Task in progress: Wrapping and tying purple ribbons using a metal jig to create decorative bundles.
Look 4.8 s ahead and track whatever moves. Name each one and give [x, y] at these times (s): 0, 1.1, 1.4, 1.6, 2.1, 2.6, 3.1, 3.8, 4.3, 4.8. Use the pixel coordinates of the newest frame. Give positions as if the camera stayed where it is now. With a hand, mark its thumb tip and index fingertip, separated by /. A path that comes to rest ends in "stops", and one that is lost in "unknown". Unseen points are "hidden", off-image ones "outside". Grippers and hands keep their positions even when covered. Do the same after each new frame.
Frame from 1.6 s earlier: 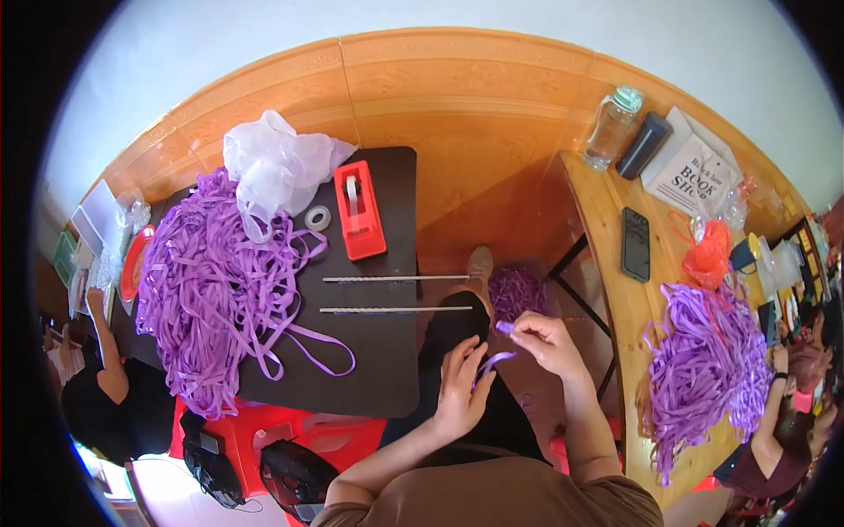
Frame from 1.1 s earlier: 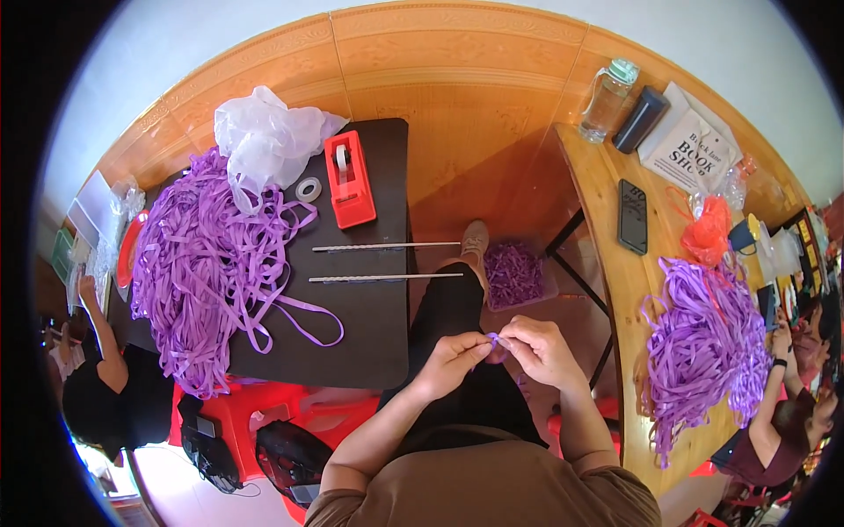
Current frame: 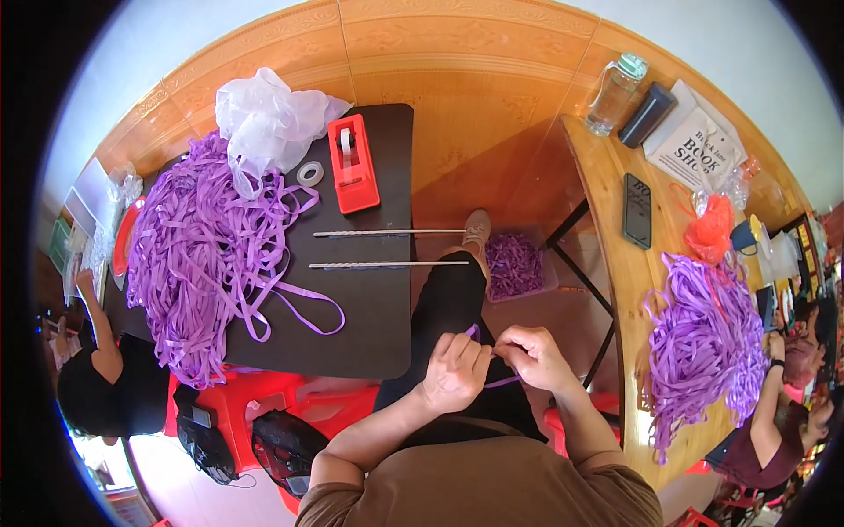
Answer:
purple ribbon loop: [488, 362] [492, 366] [489, 372] [492, 369] [511, 347] [494, 346] [486, 298] [441, 255] [447, 284] [448, 321]
left hand: [487, 362]/[486, 351] [490, 367]/[492, 365] [487, 376]/[488, 377] [490, 373]/[484, 372] [490, 355]/[486, 355] [475, 360]/[475, 365] [484, 322]/[488, 323] [448, 273]/[451, 264] [451, 318]/[462, 315] [454, 380]/[468, 381]
right hand: [499, 351]/[499, 353] [502, 361]/[496, 354] [498, 368]/[496, 365] [499, 364]/[498, 362] [518, 354]/[514, 336] [517, 340]/[508, 333] [497, 271]/[492, 260] [439, 219]/[434, 209] [439, 298]/[439, 292] [449, 379]/[444, 384]

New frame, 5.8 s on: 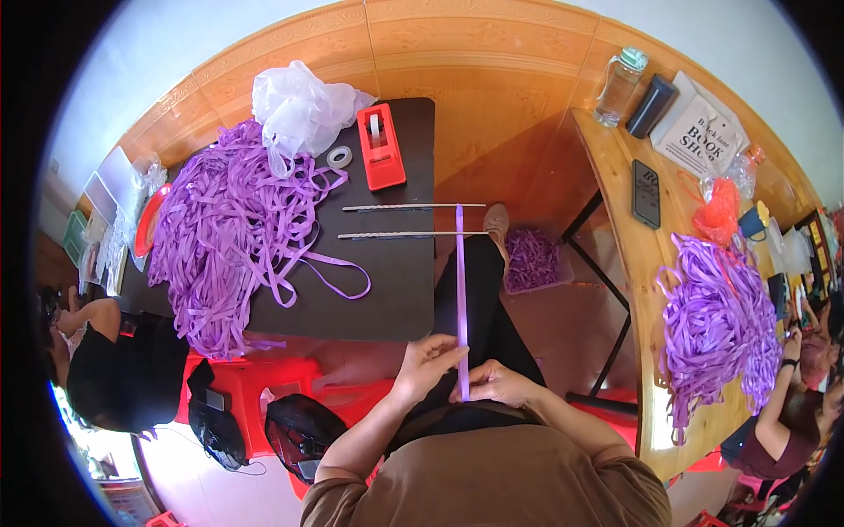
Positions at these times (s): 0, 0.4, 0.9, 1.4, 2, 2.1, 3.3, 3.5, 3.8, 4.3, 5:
purple ribbon loop: [462, 303] [461, 303] [461, 294] [460, 295] [453, 198] [453, 196] [463, 243] [462, 254] [461, 262] [463, 269] [463, 226]
left hand: [463, 351]/[462, 345] [463, 347]/[464, 346] [464, 350]/[466, 359] [464, 358]/[470, 361] [475, 286]/[484, 275] [474, 281]/[484, 270] [463, 269]/[473, 269] [462, 297]/[472, 298] [453, 316]/[466, 318] [449, 324]/[466, 329] [461, 236]/[448, 221]
right hand: [461, 399]/[454, 398] [458, 398]/[452, 396] [482, 350]/[479, 344] [465, 309]/[457, 294] [469, 163]/[460, 158] [468, 162]/[459, 158] [479, 271]/[480, 264] [491, 268]/[491, 256] [470, 300]/[459, 284] [466, 304]/[459, 292] [455, 208]/[460, 219]

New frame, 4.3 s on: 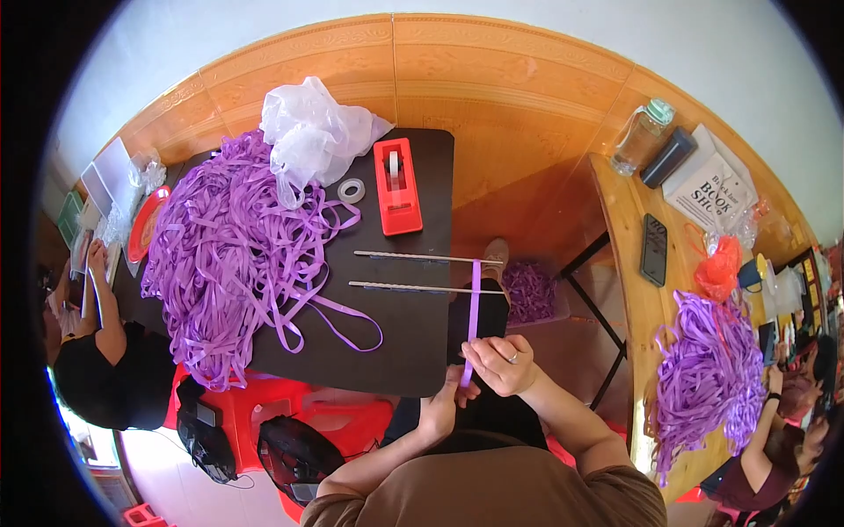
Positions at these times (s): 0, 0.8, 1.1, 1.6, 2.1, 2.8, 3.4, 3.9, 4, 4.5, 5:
purple ribbon loop: [473, 320] [475, 274] [474, 286] stops
piece of clear tape: hidden hidden hidden hidden hidden hidden hidden [402, 200] [407, 206] [430, 226] [482, 273]
left hand: [455, 370]/[470, 375] [473, 285]/[461, 267] [473, 280]/[475, 268] [473, 297]/[479, 287] [483, 307]/[477, 290] [433, 282]/[482, 291] [441, 279]/[489, 289] stops
right hand: [475, 357]/[471, 348] [469, 254]/[472, 266] [476, 288]/[474, 295] [476, 313]/[470, 302] [474, 310]/[467, 316] [521, 293]/[514, 290] [400, 191]/[405, 202] [406, 211]/[412, 223] [410, 220]/[416, 229] [431, 229]/[437, 231] [488, 277]/[494, 278]

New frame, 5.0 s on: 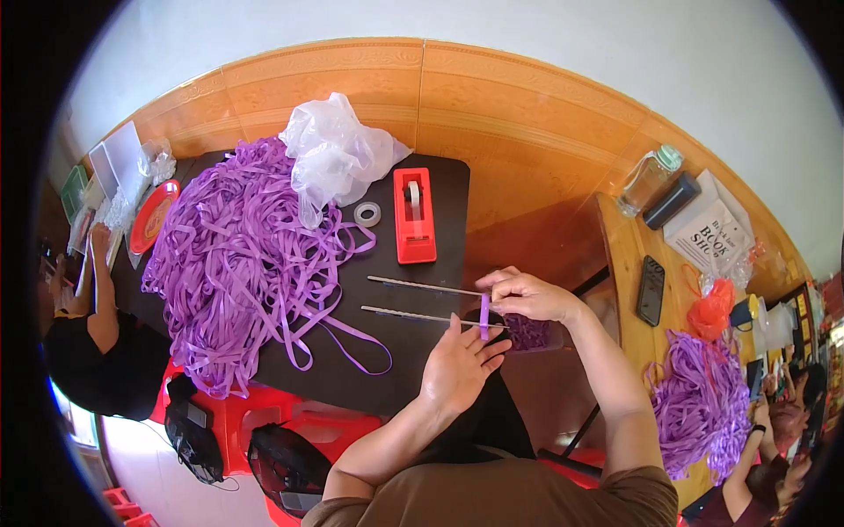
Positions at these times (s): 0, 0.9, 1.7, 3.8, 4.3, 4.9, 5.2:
right hand: [495, 311]/[500, 312] [485, 317]/[496, 317] [487, 314]/[494, 318] [486, 326]/[486, 314] [485, 322]/[487, 318] [514, 316]/[509, 303] [508, 318]/[493, 312]

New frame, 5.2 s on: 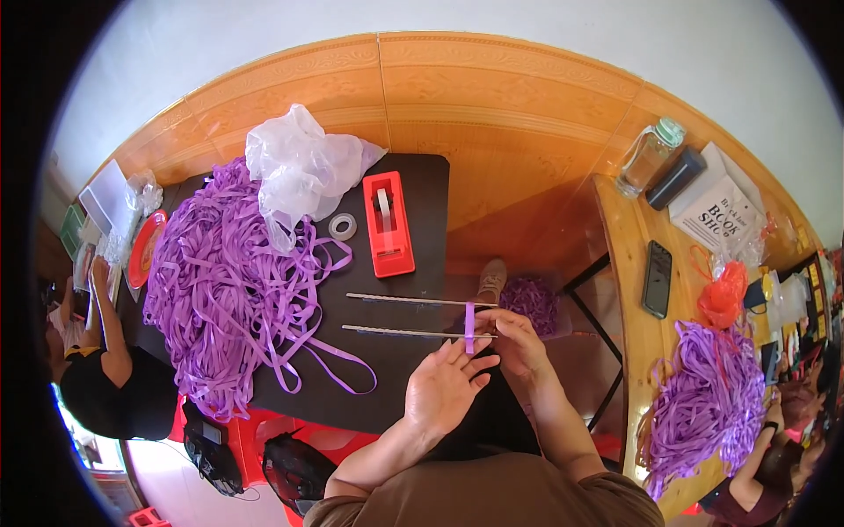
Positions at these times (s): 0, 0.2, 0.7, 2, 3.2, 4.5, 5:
purple ribbon loop: [470, 328] [471, 328] [470, 328] [472, 327] [470, 327] [472, 327] [500, 334]
left hand: [443, 345]/[479, 336] [444, 345]/[479, 335] [444, 347]/[480, 337] [446, 345]/[480, 337] [439, 343]/[478, 337] [444, 345]/[480, 337] [464, 356]/[484, 340]
right hand: [499, 323]/[485, 316] [493, 323]/[486, 323] [466, 317]/[464, 321] [473, 319]/[483, 280] [474, 313]/[459, 280] [480, 304]/[483, 282] [505, 306]/[507, 298]

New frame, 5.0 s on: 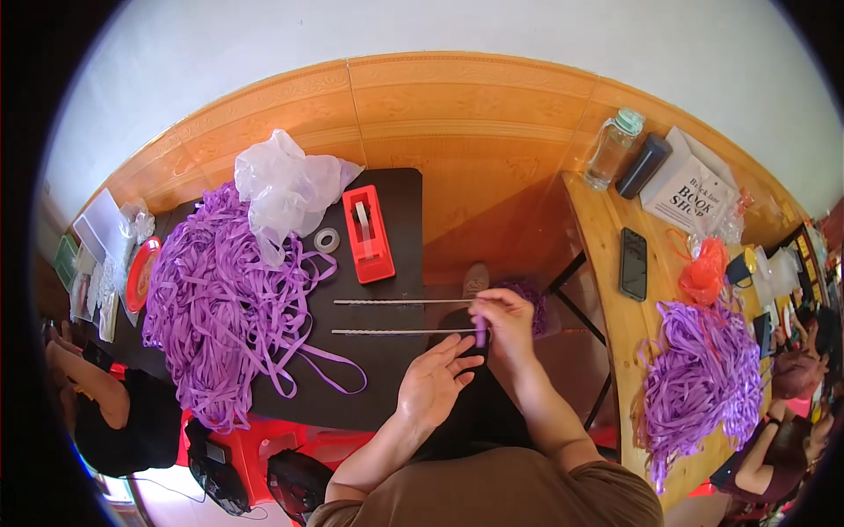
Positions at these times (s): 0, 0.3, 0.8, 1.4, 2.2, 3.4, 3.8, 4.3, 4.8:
purple ribbon loop: hidden hidden hidden hidden [315, 383] [463, 384] [472, 374] [471, 358] [460, 319]
left hand: [445, 350]/[464, 336] [473, 388]/[490, 369] [372, 389]/[367, 385] [275, 313]/[270, 308] [394, 319]/[399, 305] [479, 377]/[481, 377] [491, 376]/[498, 370] [489, 378]/[498, 363] [453, 266]/[462, 268]
right hand: [482, 303]/[483, 295] [543, 274]/[543, 265] [529, 303]/[528, 298] [423, 387]/[412, 381] [453, 366]/[456, 303] [496, 358]/[490, 350] [491, 338]/[490, 334] [488, 339]/[486, 338] [483, 368]/[481, 364]

